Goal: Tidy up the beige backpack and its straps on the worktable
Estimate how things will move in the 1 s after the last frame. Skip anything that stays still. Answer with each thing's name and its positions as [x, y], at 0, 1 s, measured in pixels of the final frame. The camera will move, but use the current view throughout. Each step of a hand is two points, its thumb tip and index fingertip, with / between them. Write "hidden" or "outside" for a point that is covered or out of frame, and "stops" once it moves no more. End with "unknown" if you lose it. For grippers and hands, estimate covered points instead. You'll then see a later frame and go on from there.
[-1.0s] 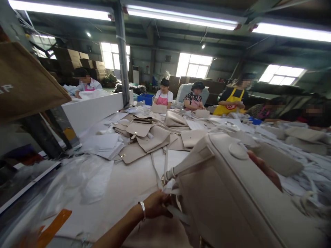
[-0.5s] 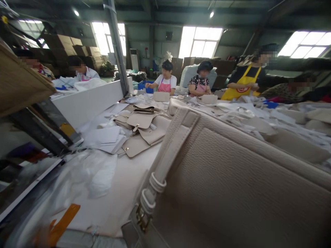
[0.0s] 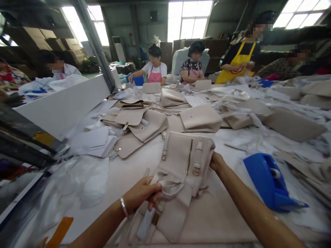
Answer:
beige backpack with straps: [178, 176] [171, 179]
left hand: [164, 183]/[163, 191] [153, 229]/[151, 229]
right hand: [209, 145]/[205, 147] [199, 167]/[197, 160]

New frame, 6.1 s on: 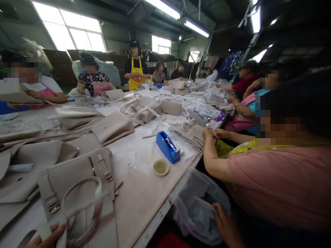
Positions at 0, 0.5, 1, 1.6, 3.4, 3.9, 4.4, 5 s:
beige backpack with straps: hidden hidden [61, 233] [72, 215] [76, 204] stops

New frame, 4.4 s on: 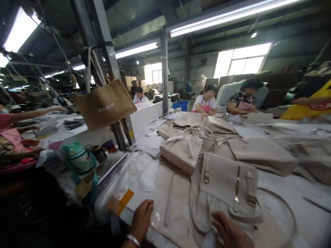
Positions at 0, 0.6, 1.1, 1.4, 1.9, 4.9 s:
left hand: [152, 204]/[155, 204] [140, 193]/[143, 184] [141, 184]/[143, 186] [143, 182]/[145, 184] [145, 176]/[145, 180] [147, 205]/[145, 209]
right hand: [216, 223]/[214, 217] [183, 167]/[181, 157] [153, 188]/[154, 181] [150, 182]/[147, 180] [151, 180]/[147, 169] [158, 175]/[159, 176]

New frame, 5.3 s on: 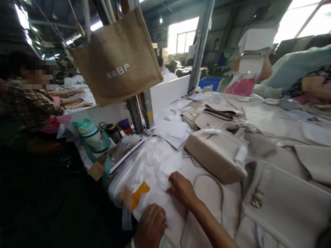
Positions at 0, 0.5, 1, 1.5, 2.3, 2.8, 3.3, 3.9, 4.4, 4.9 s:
beige backpack with straps: [287, 214] [287, 214] [287, 214] [287, 214] [287, 214] [287, 214] [287, 214] [287, 214] [287, 214] outside
translucent white strap sleeve: hidden hidden [160, 239] [161, 203] [185, 245] outside outside outside outside outside
left hand: [163, 223]/[166, 225] [163, 224]/[164, 227] outside [165, 209]/[164, 212] outside outside unknown
right hand: [169, 188]/[170, 182] [176, 183]/[174, 181] [170, 190]/[172, 185] [178, 178]/[177, 184] outside outside outside outside outside [193, 223]/[196, 223]

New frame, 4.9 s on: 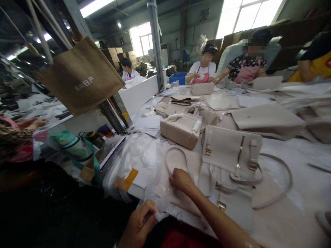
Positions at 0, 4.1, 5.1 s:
beige backpack with straps: [229, 172] [222, 174] [231, 176]
translucent white strap sleeve: [153, 189] [167, 155] [161, 184]
left hand: [156, 215]/[157, 219] [173, 166]/[171, 167] [187, 203]/[184, 208]
right hand: [170, 177]/[173, 177] [287, 205]/[271, 193] [227, 218]/[214, 211]

